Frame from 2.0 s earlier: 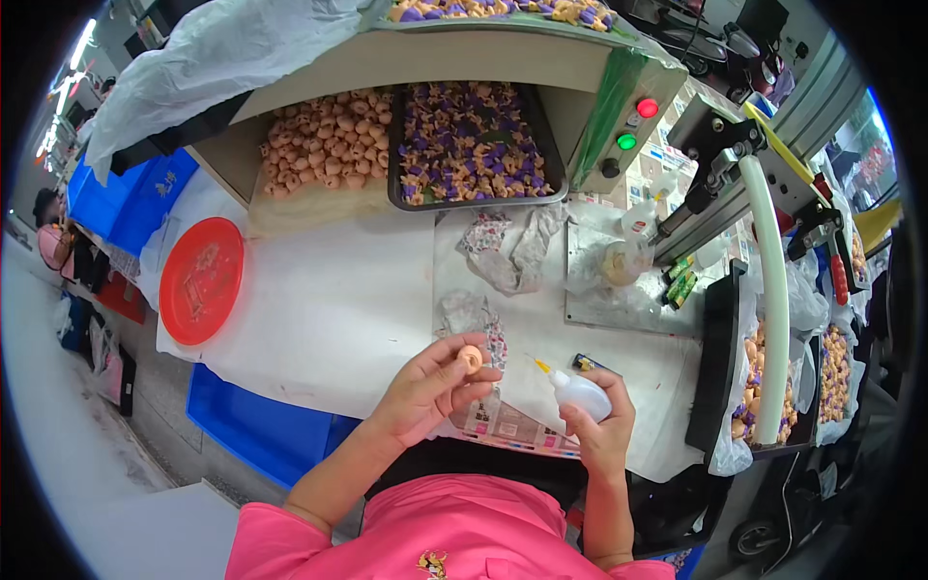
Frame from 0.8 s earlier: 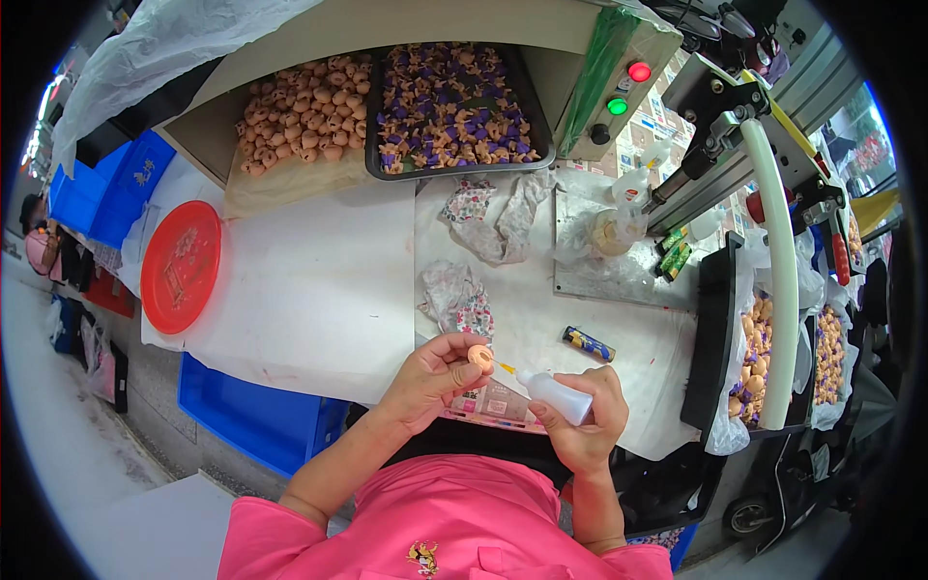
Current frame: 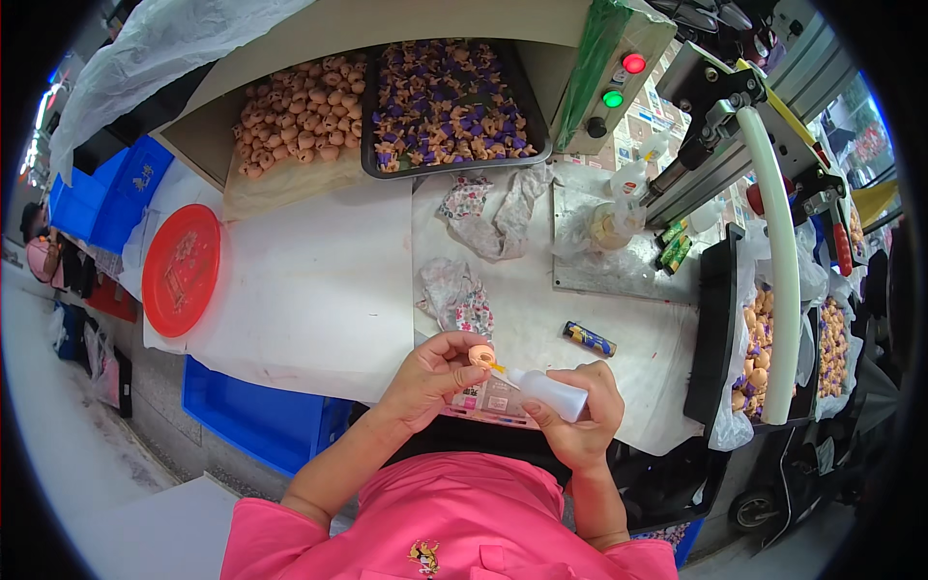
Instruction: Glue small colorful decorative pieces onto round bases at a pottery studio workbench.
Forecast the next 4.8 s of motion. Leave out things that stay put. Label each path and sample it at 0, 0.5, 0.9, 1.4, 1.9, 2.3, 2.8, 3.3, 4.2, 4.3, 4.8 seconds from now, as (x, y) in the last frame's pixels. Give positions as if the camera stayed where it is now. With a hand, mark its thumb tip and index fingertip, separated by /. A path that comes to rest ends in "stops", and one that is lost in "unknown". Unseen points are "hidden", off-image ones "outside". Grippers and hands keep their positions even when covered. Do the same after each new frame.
white glue bottle with yellow nozzle: (552, 394) (559, 396) (566, 396) (501, 335) (498, 323) stops
peach doll head: (481, 357) (483, 357) (483, 358) (437, 355) (366, 354) (303, 357) (407, 343) (462, 377) (490, 399) (497, 392) (526, 404)
purple and peach doll body: hidden hidden hidden hidden hidden (417, 105) (430, 350) (487, 382) (513, 406) (519, 399) (539, 390)
white press lever handle: (783, 261) (783, 261) (783, 261) (783, 261) (783, 261) (783, 261) (783, 261) (783, 261) (783, 261) (783, 261) (799, 75)
right hand: (523, 405)/(555, 377) (528, 406)/(559, 379) (538, 406)/(568, 382) (486, 348)/(505, 326) (444, 147)/(445, 120) (406, 107)/(411, 93) (427, 365)/(425, 336) (493, 393)/(491, 369) (510, 417)/(513, 395) (518, 413)/(519, 389) unknown

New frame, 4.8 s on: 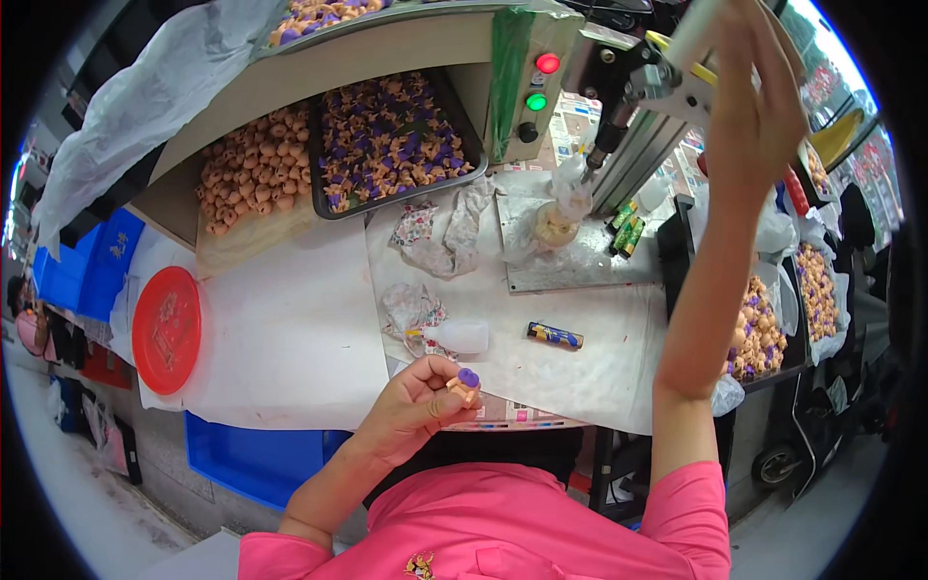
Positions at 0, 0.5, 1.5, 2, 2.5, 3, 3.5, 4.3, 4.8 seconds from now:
peach doll head: (458, 393) (400, 381) (592, 256) (600, 228) (607, 238) hidden hidden hidden hidden
purple and peach doll body: (468, 380) (407, 367) (591, 240) (596, 221) (604, 230) hidden hidden hidden hidden
white press lever handle: (696, 26) (616, 1) (616, 1) (616, 1) (632, 5) (710, 206) stops
assembled purple and peach doll: hidden (560, 218) (784, 327) hidden hidden hidden hidden hidden hidden
left hand: (458, 396)/(458, 381) (401, 385)/(404, 362) (601, 258)/(595, 248) (618, 235)/(608, 219) (620, 246)/(608, 228) (519, 221)/(514, 182) (244, 154)/(215, 133) (228, 127)/(226, 116) (242, 134)/(238, 122)
right hand: (746, 31)/outside (614, 221)/(614, 207) (775, 328)/(783, 318) (727, 336)/(731, 329) (732, 27)/(764, 11) (779, 386)/(766, 289) (501, 402)/(505, 375) (451, 452)/(448, 434) (504, 461)/(502, 448)

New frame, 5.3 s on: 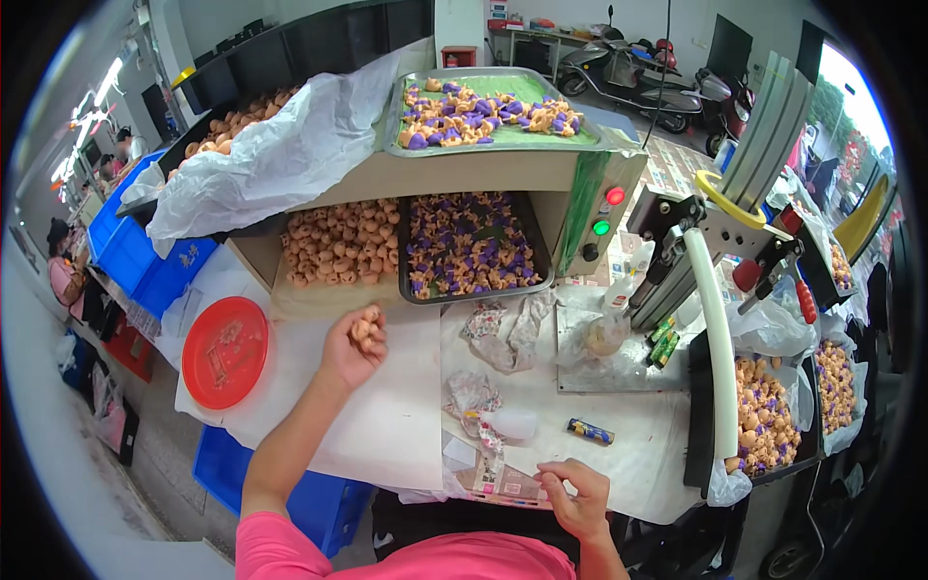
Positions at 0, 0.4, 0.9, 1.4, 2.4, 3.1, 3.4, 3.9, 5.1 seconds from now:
white glue bottle with yellow nozzle: (512, 423) (512, 423) (531, 444) (550, 454) (553, 458) (552, 464) (549, 463) (551, 464) (508, 421)
handful of peach doll heads: (367, 332) (427, 401) (429, 415) (450, 431) (464, 435) (466, 436) (465, 435) (468, 434) (445, 441)
left hand: (361, 309)/(374, 308) (422, 376)/(445, 370) (429, 402)/(441, 389) (454, 430)/(462, 416) (474, 434)/(478, 422) (478, 438)/(480, 423) (478, 438)/(480, 423) (480, 439)/(481, 423) (446, 427)/(461, 420)
right hand: (547, 475)/(542, 469) (513, 425)/(519, 401) (507, 437)/(516, 420) (515, 448)/(529, 433) (513, 449)/(534, 433) (514, 456)/(536, 440) (511, 455)/(533, 439) (517, 455)/(538, 441) (493, 425)/(509, 410)

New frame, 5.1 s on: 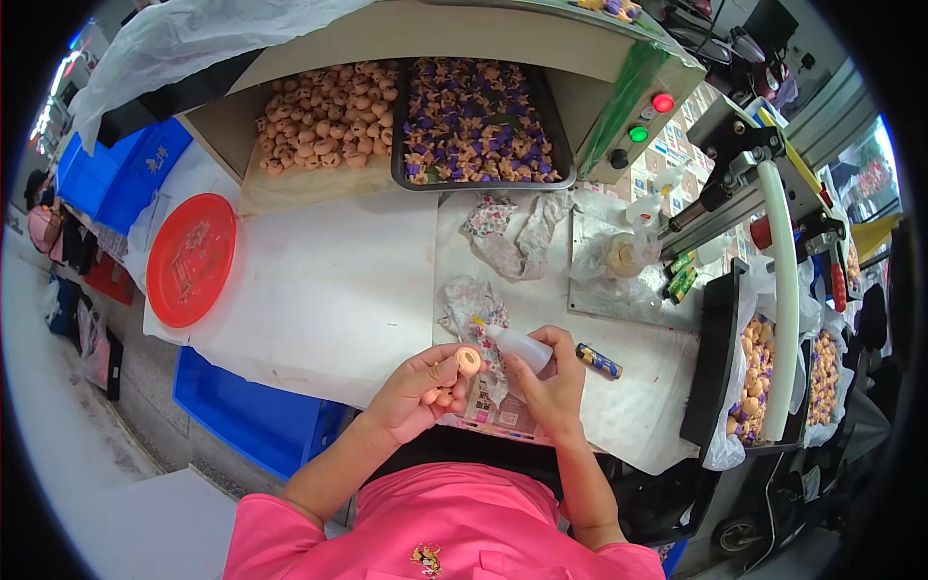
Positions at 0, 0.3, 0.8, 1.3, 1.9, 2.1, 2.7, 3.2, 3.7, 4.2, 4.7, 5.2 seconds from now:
white glue bottle with yellow nozzle: (521, 348) (557, 377) (546, 385) (556, 389) (522, 336) stops
handful of peach doll heads: (450, 381) (421, 368) (422, 365) (429, 365) (420, 359) (420, 360) (419, 370) (419, 379) (450, 385) (473, 391) (490, 397) (503, 386)
purple and peach doll body: hidden hidden hidden hidden hidden hidden (491, 123) (498, 212) (500, 387) (526, 398) (539, 407) (552, 398)
left hand: (452, 363)/(472, 352) (425, 359)/(441, 344) (431, 365)/(442, 347) (441, 367)/(448, 346) (429, 367)/(437, 340) (426, 368)/(437, 340) unknown
right hand: (514, 360)/(537, 341) (511, 379)/(538, 358) (494, 389)/(524, 370) (516, 388)/(543, 371) (507, 312)/(515, 296) (514, 202)/(511, 188) (491, 126)/(487, 102) (505, 229)/(498, 210) (510, 397)/(502, 376) (537, 408)/(528, 386) (549, 414)/(540, 394) (559, 397)/(554, 382)

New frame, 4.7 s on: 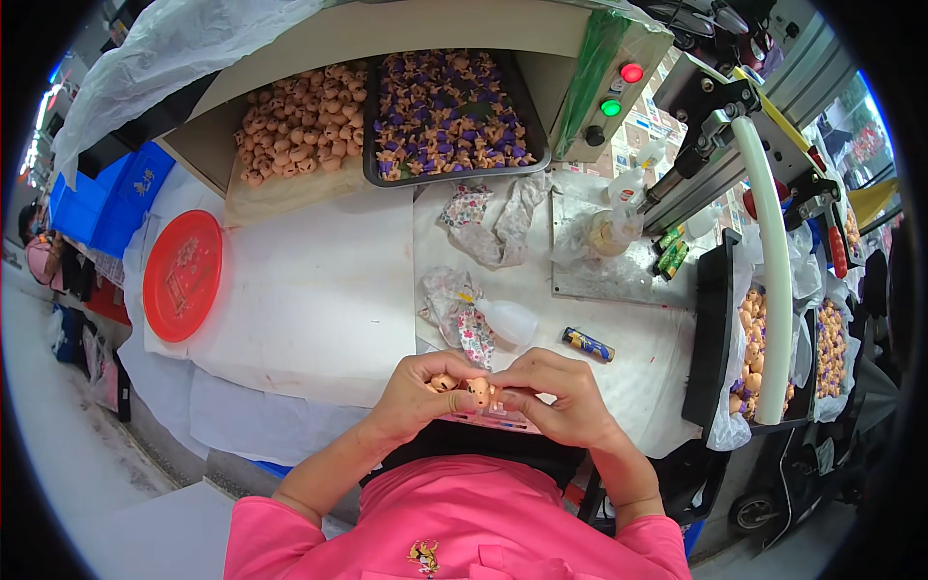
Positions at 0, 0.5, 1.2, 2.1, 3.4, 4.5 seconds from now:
white press lever handle: (776, 264) (776, 264) (779, 67) (736, 40) (764, 48) (776, 261)
handful of peach doll heads: (445, 384) (460, 372) (483, 398) (497, 378) hidden (421, 342)
purple and peach doll body: (496, 393) (512, 383) (521, 373) (527, 328) (672, 255) hidden
left hand: (480, 403)/(483, 378) (498, 384)/(496, 368) (493, 382)/(504, 366) (517, 347)/(529, 335) (676, 275)/(676, 253) (425, 318)/(442, 287)
right hand: (509, 401)/(494, 380) (521, 382)/(513, 366) unknown

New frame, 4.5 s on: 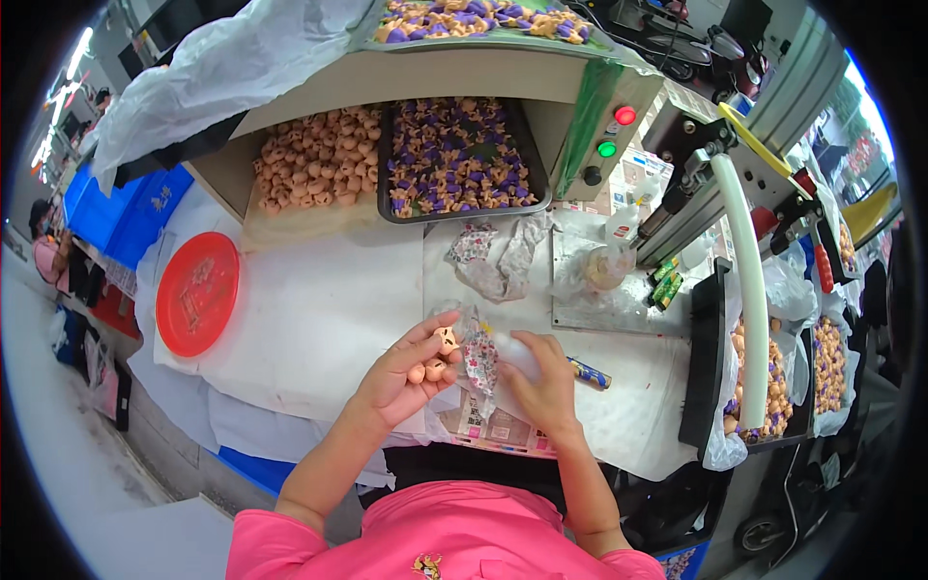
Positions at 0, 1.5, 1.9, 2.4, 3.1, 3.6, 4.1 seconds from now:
white glue bottle with yellow nozzle: (513, 352) (547, 404) (552, 407) (549, 411) (553, 411) (539, 372) (502, 352)
handful of peach doll heads: (434, 362) (459, 379) (462, 379) (465, 380) (464, 380) (453, 380) (390, 397)
left hand: (438, 341)/(452, 316) (477, 389)/(477, 362) (479, 388)/(479, 363) (481, 392)/(479, 366) (481, 391)/(479, 366) (459, 384)/(463, 360) (384, 377)/(409, 360)
right hand: (507, 369)/(518, 335) (511, 400)/(536, 382) (520, 400)/(543, 384) (520, 403)/(545, 386) (524, 402)/(548, 385) (516, 372)/(536, 356) (455, 276)/(455, 255)

